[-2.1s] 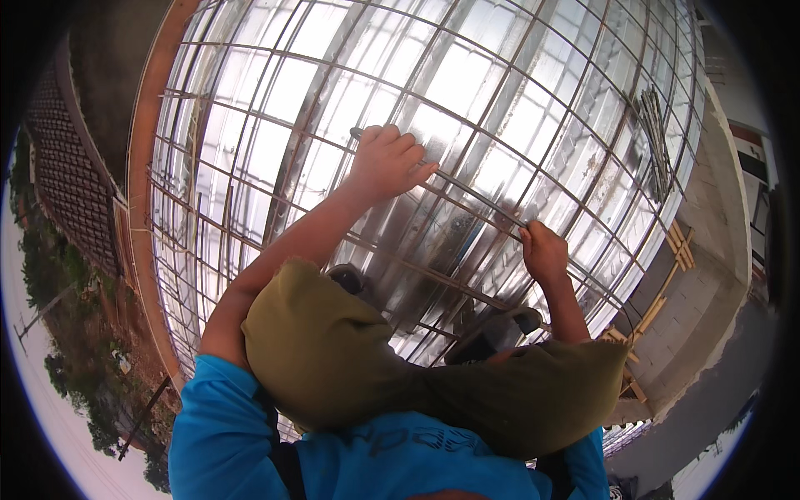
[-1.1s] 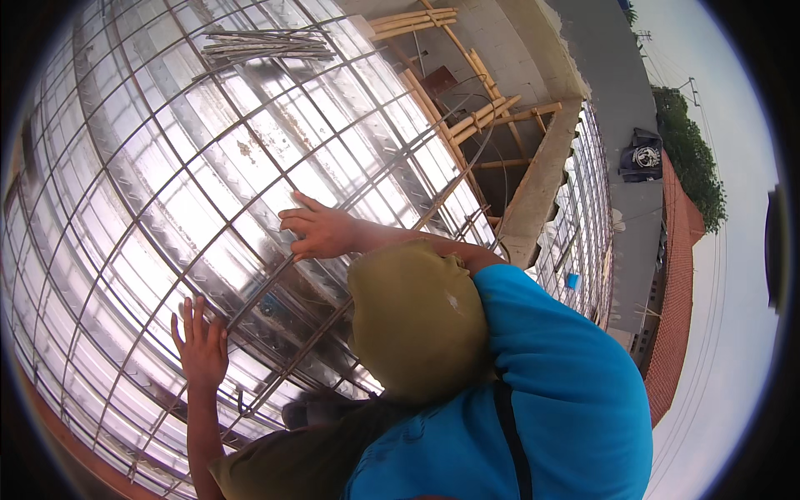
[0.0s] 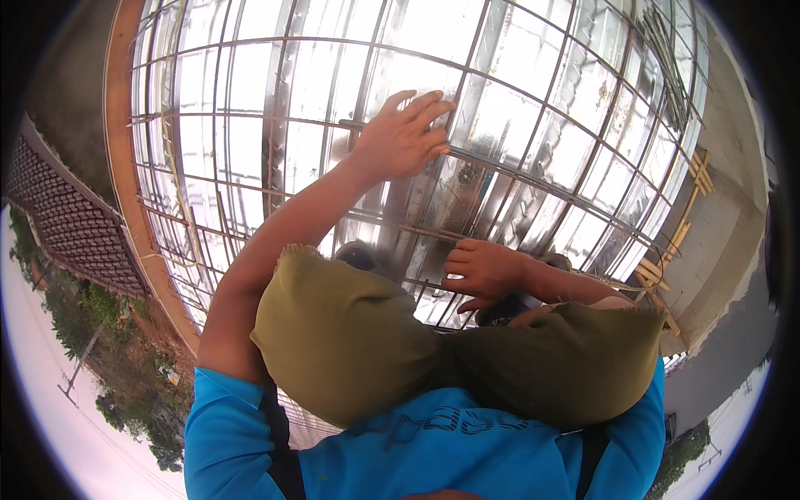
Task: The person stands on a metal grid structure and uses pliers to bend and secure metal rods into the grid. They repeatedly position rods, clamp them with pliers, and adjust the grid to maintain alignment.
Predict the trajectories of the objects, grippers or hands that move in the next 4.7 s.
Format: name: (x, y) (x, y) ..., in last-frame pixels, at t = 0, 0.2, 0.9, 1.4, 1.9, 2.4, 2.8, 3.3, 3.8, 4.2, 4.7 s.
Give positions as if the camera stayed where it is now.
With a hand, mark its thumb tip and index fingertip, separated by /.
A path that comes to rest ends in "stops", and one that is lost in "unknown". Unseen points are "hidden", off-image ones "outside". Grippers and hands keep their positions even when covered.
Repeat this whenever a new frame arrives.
thin tie wire: hidden (486, 286) (709, 267) (543, 168) (533, 168) (536, 172) (537, 165) hidden hidden hidden hidden
long steel rebar rod: (512, 174) (503, 172) (522, 185) (553, 191) (571, 197) (561, 190) (549, 184) (646, 307) (634, 327) stops
left hand: (448, 149)/(434, 136) (449, 148)/(436, 142) (447, 148)/(440, 143) (440, 147)/(440, 141) (453, 156)/(454, 146) (486, 178)/(469, 167) (495, 172)/(467, 165) (467, 162)/(451, 151) (462, 140)/(440, 129) (473, 141)/(452, 128) (451, 119)/(428, 107)
right hand: (460, 295)/(453, 285) (475, 292)/(469, 286) (742, 251)/(734, 239) (541, 174)/(548, 174) (522, 184)/(535, 184) (526, 189)/(537, 186) (537, 172)/(542, 166) (608, 304)/(610, 298) (450, 327)/(460, 321) (406, 365)/(408, 361) (353, 431)/(349, 425)

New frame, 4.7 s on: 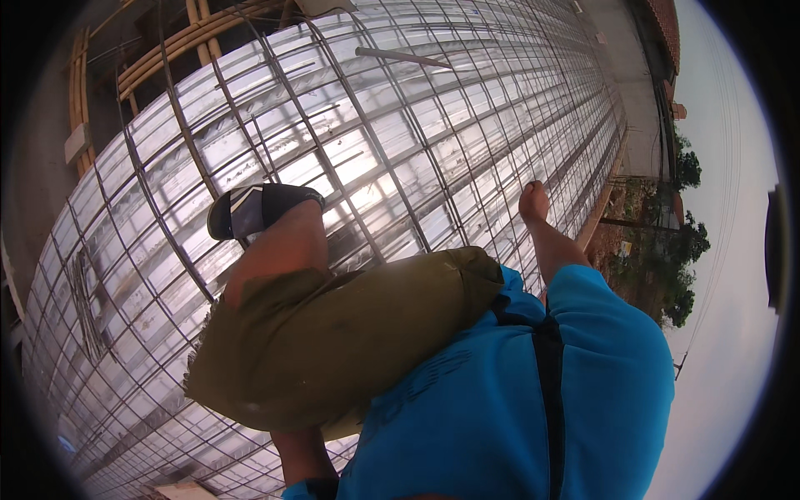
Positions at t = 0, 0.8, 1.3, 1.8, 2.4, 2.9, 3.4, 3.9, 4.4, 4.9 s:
thin tie wire: hidden hidden (81, 283) (155, 301) (146, 328) (173, 337) (172, 353) (187, 353) (208, 324) (230, 299)
long steel rebar rod: (169, 237) (199, 315) (211, 306) (210, 308) (200, 311) (208, 309) stops
left hand: (241, 347)/(248, 351) (232, 311)/(241, 312) (227, 306)/(235, 304) (230, 314)/(241, 316) (210, 329)/(213, 328) (167, 368)/(165, 345) (177, 372)/(176, 363) (185, 364)/(189, 351) (218, 338)/(226, 326) (247, 291)/(246, 284)
right hand: (530, 184)/(529, 185) (186, 180)/(181, 184) (65, 281)/(65, 281) (142, 275)/(142, 291) (137, 319)/(138, 319) (172, 322)/(168, 322) (169, 341)/(169, 340) (182, 348)/(182, 344) (191, 316)/(196, 315) (214, 295)/(216, 293)

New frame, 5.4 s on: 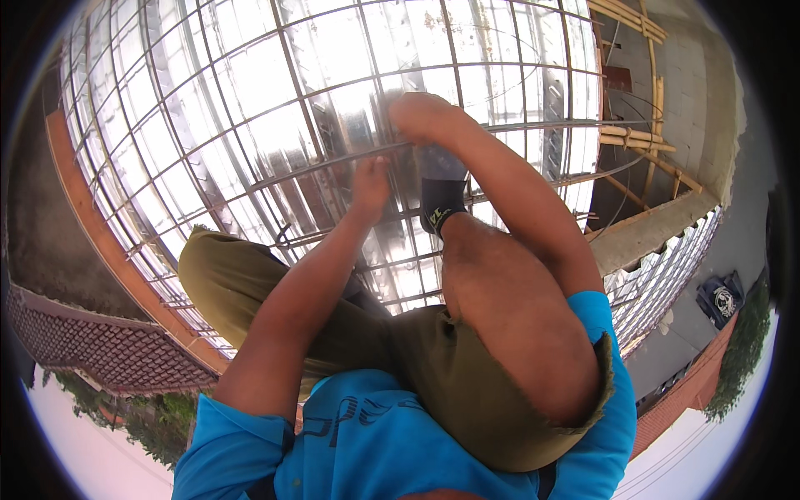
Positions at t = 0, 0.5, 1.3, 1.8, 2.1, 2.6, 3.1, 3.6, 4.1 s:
thin tie wire: (386, 140) (396, 120) (392, 153) (366, 134) (364, 127) (378, 139) (389, 141) (366, 105) (307, 90)
left hand: (380, 157)/(387, 161) (385, 166)/(379, 159) (401, 166)/(404, 180) (395, 152)/(386, 152) (388, 135)/(384, 140) (380, 126)/(374, 136) (378, 113)/(373, 126) (336, 12)/(345, 31) unknown
right hand: (415, 128)/(413, 128) (422, 96)/(422, 97) (398, 135)/(394, 134) (385, 130)/(383, 128) (387, 127)/(384, 128) (390, 162)/(388, 162) (411, 158)/(409, 160) (411, 158)/(408, 159) (409, 148)/(406, 150)

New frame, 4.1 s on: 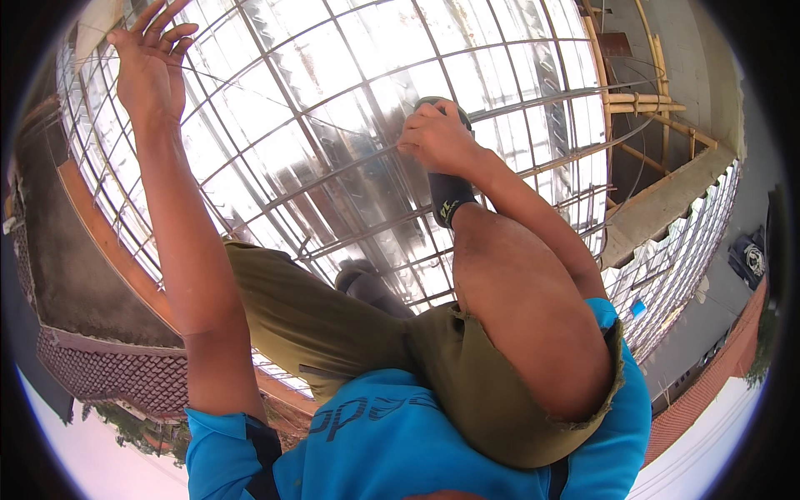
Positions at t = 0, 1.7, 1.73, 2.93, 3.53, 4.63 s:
thin tie wire: (294, 110) (402, 142) (402, 141) (393, 147) (385, 150) (408, 146)
left hand: (108, 38)/(168, 3) (400, 142)/(385, 144) (399, 142)/(384, 142) (401, 137)/(406, 142) (394, 160)/(391, 147) (397, 156)/(391, 154)
right hand: (409, 147)/(407, 149) (418, 148)/(404, 139) (417, 147)/(404, 139) (412, 161)/(415, 161) (393, 158)/(396, 159) (433, 163)/(430, 163)

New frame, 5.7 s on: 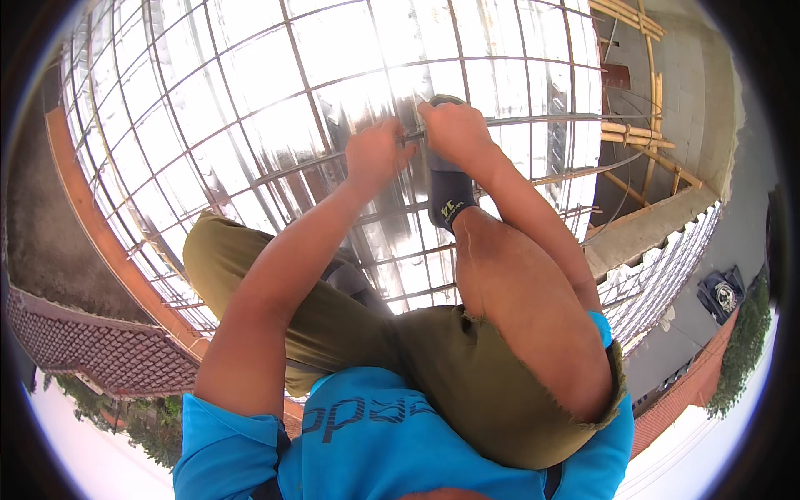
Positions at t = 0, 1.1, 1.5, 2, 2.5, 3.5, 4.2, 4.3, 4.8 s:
thin tie wire: (412, 131) (419, 148) hidden hidden hidden hidden hidden hidden hidden
left hand: (409, 147)/(400, 135) (414, 142)/(399, 134) (258, 273)/(255, 265) (264, 413)/(263, 403) (411, 415)/(410, 400) (451, 350)/(432, 354) (508, 399)/(494, 397) (515, 399)/(502, 393) (514, 404)/(501, 399)
right hand: (434, 127)/(430, 118) (455, 175)/(440, 175) (559, 254)/(558, 250) (551, 344)/(551, 341) (451, 425)/(438, 430) (483, 427)/(478, 425) (510, 418)/(503, 418) (516, 411)/(509, 412) (546, 374)/(542, 375)

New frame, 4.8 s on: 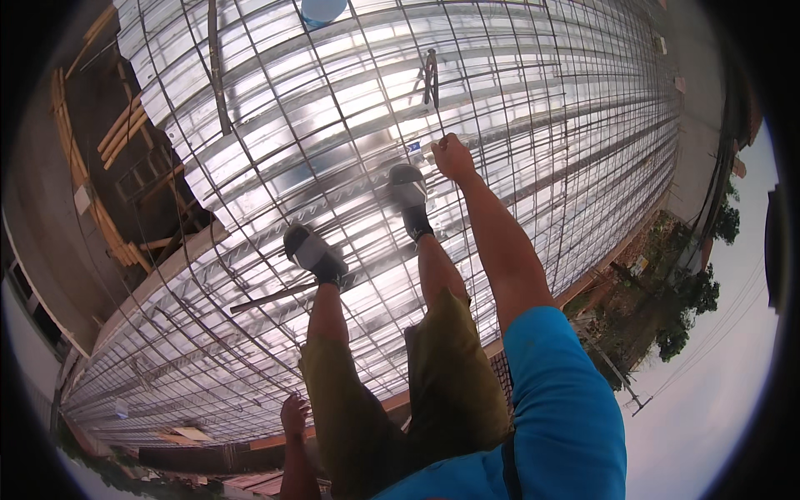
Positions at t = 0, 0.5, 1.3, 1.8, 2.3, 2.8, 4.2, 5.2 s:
steel pliers: (431, 76) (429, 70) (294, 265) (287, 345) (236, 353) (190, 401) (186, 394) (205, 387)
left hand: (293, 396)/(297, 392) (371, 375)/(369, 373) (398, 382)/(398, 374) (416, 409)/(419, 401) (366, 430)/(369, 421) (340, 441)/(344, 432) (289, 462)/(291, 455) (217, 381)/(218, 374)
right hand: (431, 145)/(442, 145) (431, 85)/(439, 85) (330, 269)/(322, 252) (307, 346)/(303, 334) (248, 358)/(252, 346) (195, 405)/(195, 398) (192, 399)/(193, 395) (211, 392)/(208, 386)

